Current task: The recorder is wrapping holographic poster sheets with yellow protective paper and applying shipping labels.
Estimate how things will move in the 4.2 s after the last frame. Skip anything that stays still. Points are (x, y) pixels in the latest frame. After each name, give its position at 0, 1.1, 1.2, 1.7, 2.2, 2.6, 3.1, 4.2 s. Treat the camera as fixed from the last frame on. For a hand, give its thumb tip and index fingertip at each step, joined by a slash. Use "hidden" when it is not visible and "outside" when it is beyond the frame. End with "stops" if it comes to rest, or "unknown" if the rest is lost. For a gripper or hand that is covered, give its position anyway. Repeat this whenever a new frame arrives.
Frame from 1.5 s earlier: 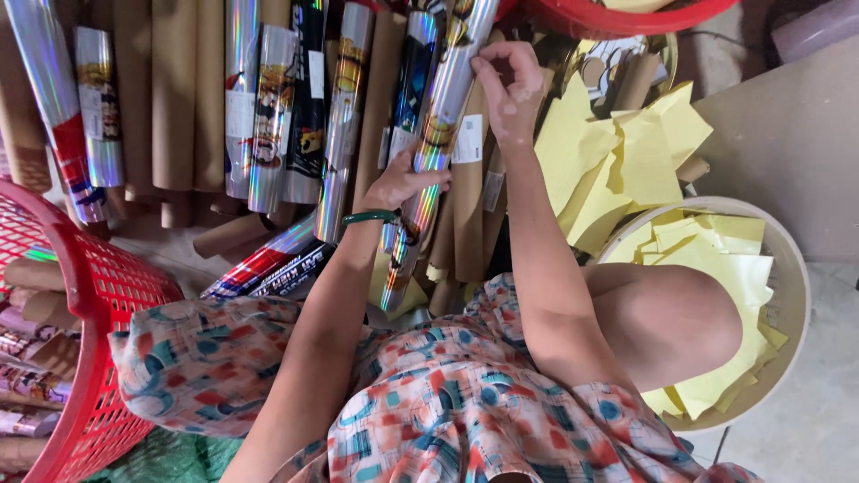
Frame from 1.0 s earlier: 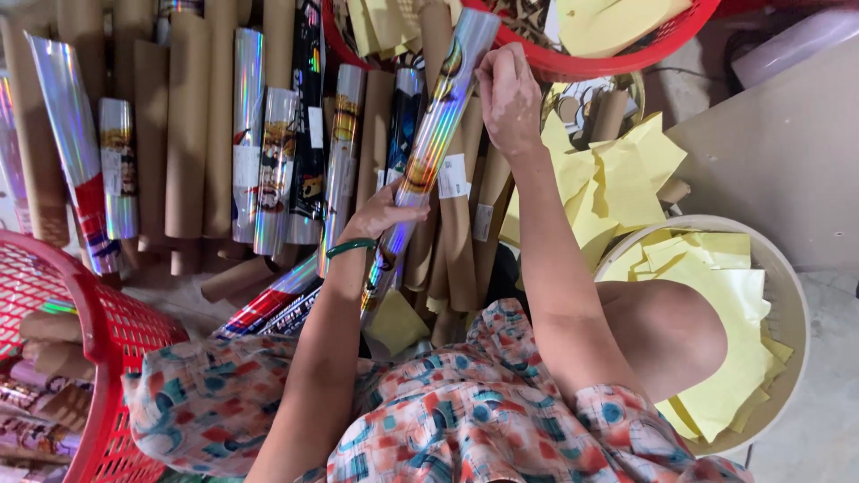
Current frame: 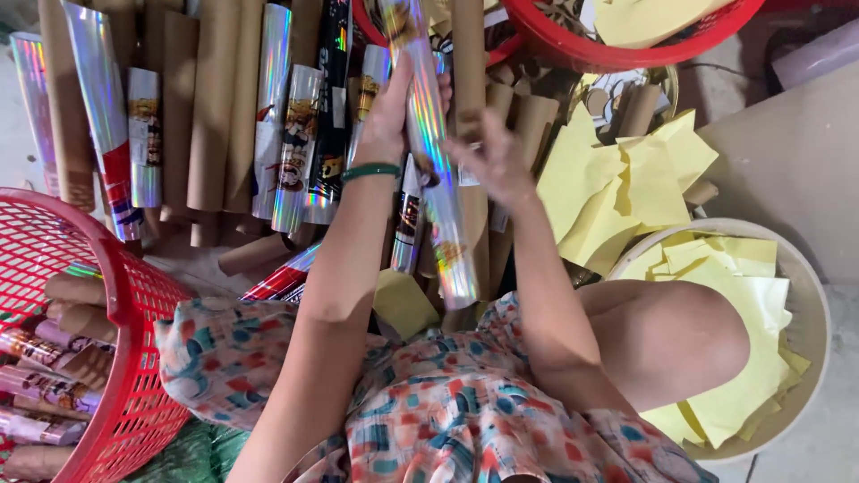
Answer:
rolled holographic poster: (427, 123) (435, 116) (425, 106) (397, 76) (417, 49) (403, 69) (407, 78) (411, 91)
left hand: (400, 54)/(435, 63) (433, 51)/(444, 47) (422, 42)/(433, 42) (378, 28)/(401, 37) (368, 35)/(394, 35) (368, 16)/(388, 15) (383, 24)/(398, 30) (381, 19)/(397, 31)
right hand: (451, 139)/(468, 116) (476, 207)/(482, 200) (488, 216)/(492, 210) (511, 192)/(519, 172) (533, 162)/(527, 158) (484, 207)/(485, 185) (493, 206)/(481, 200) (453, 248)/(473, 223)

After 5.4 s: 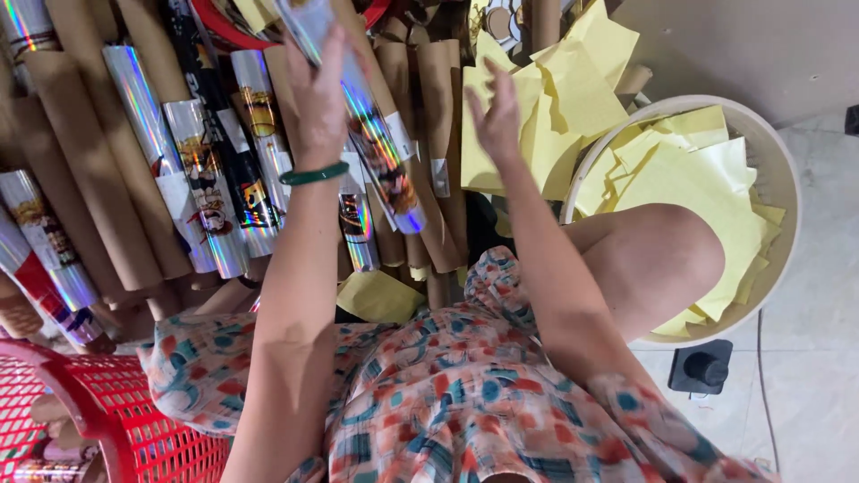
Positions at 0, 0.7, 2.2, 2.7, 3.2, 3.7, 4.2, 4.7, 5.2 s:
rolled holographic poster: (346, 87) (418, 77) (156, 77) (74, 12) (151, 43) (192, 180) (366, 167) (274, 149) (237, 178)
long yellow paper sheet: (507, 134) (486, 121) (269, 85) outside (371, 142) (372, 191) (382, 215) (314, 239) (346, 215)
left hand: (337, 31)/(329, 21) (437, 86)/(423, 64) outside outside (194, 34)/outside (235, 168)/(192, 144) (358, 200)/(340, 158) (283, 200)/(262, 180) (248, 218)/(206, 207)
right hand: (465, 93)/(487, 65) (490, 84)/(502, 70) (292, 54)/outside outside (455, 47)/(469, 9) (433, 91)/(435, 69) (443, 83)/(428, 91) (371, 115)/(355, 105) (463, 120)/(430, 105)

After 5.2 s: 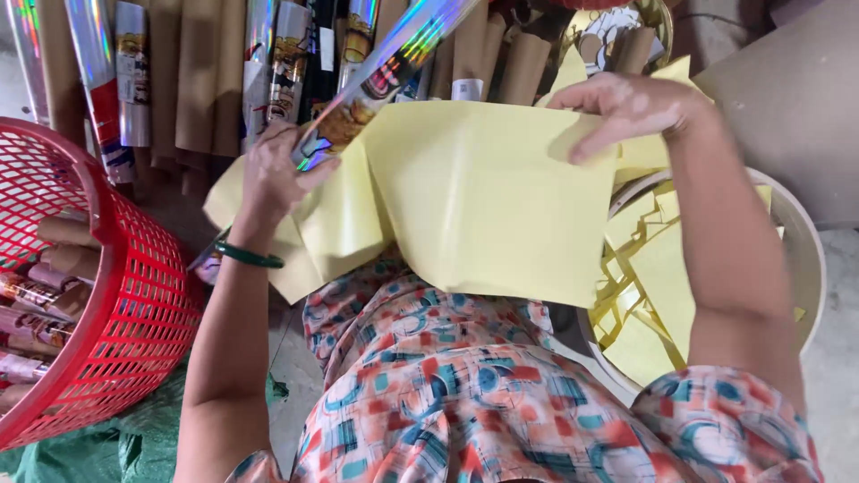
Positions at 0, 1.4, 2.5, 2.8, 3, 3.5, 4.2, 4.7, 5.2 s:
rolled holographic poster: (342, 123) (436, 226) (356, 225) (397, 219) (406, 225) (407, 231) (415, 235) (412, 234) (411, 226)
long yellow paper sheet: (429, 195) (460, 184) (425, 157) (428, 164) (442, 159) (409, 173) (414, 177) (431, 195) (435, 186)
left hand: (336, 163)/(303, 137) (453, 231)/(466, 196) (404, 227)/(424, 191) (411, 222)/(426, 185) (423, 228)/(437, 189) (436, 232)/(448, 194) (427, 258)/(409, 215) (435, 247)/(413, 222) (437, 233)/(415, 209)
right hand: (571, 154)/(543, 130) (630, 128)/(638, 111) (603, 114)/(602, 110) (590, 120)/(594, 100) (609, 114)/(617, 95) (509, 218)/(501, 173) (505, 230)/(507, 217) (515, 224)/(513, 207) (490, 235)/(475, 196)

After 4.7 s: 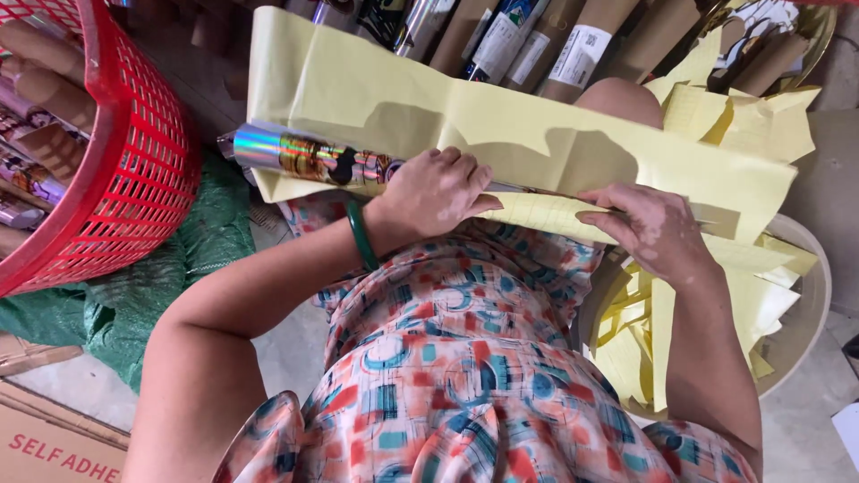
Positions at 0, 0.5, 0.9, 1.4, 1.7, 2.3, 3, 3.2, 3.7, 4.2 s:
rolled holographic poster: (470, 185) (474, 176) (510, 166) (537, 180) (555, 181) (555, 195) (530, 176) (535, 167) (531, 163) hidden
long yellow paper sheet: (510, 150) (521, 144) (508, 114) (552, 133) (573, 131) (556, 128) (556, 132) (565, 141) (571, 144) (569, 156)
left hand: (492, 210)/(478, 173) (503, 198)/(490, 161) (495, 174)/(513, 143) (413, 131)/(429, 101) (418, 147)/(443, 88) (388, 42)/(390, 1) (467, 198)/(456, 143) (471, 181)/(450, 144) (478, 189)/(486, 133) (471, 199)/(476, 146)
right hand: (585, 220)/(592, 201) (550, 220)/(560, 173) (576, 199)/(582, 170) (603, 219)/(614, 190) (617, 221)/(630, 192) (621, 216)/(617, 191) (587, 221)/(606, 177) (585, 216)/(609, 160) (602, 223)/(611, 164) (597, 220)/(613, 172)

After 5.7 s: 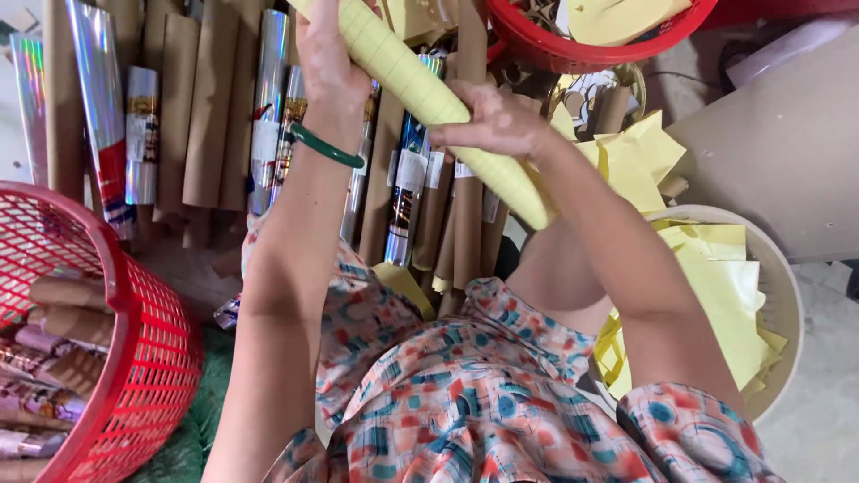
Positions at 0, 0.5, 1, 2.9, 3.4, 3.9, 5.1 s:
long yellow paper sheet: (409, 83) (397, 90) (412, 84) hidden hidden (676, 25) (728, 184)
long labeled cardboard tube: (471, 74) (471, 74) (471, 74) (607, 142) (557, 182) (537, 198) (568, 241)
left hand: outside outside/(364, 19) (389, 24)/(404, 37) unknown
right hand: (427, 138)/(438, 83) (519, 162)/(463, 123) (496, 181)/(496, 145) (569, 168)/(609, 133) (527, 203)/(571, 161) (536, 201)/(558, 159) outside/(792, 89)

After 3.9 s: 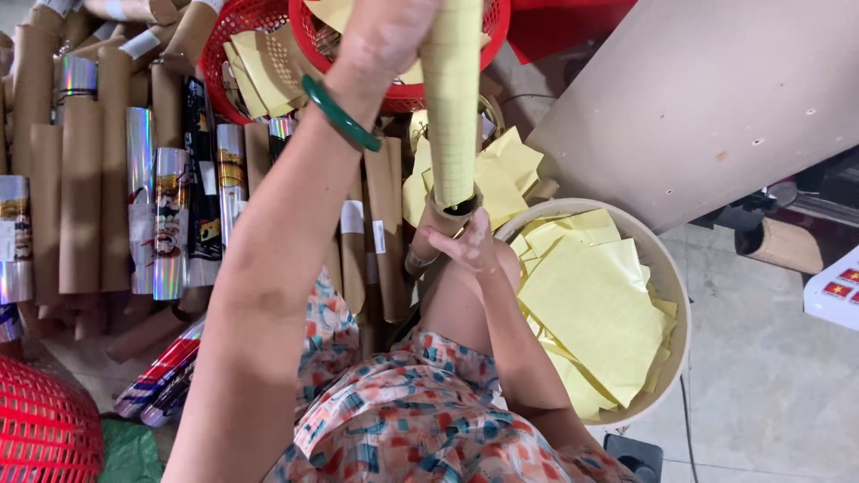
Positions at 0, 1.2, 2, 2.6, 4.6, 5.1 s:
long yellow paper sheet: (452, 81) (542, 185) (551, 190) (522, 187) hidden hidden
long labeled cardboard tube: (438, 231) (478, 263) (480, 266) (507, 222) (433, 180) (437, 199)
left hand: outside (494, 266)/(526, 229) (499, 265)/(527, 217) (507, 231)/(482, 142) unknown
right hand: (428, 235)/(435, 195) (632, 134)/(546, 107) (648, 153)/(649, 148) (536, 190)/(543, 179) (430, 188)/(471, 140) (426, 201)/(454, 184)

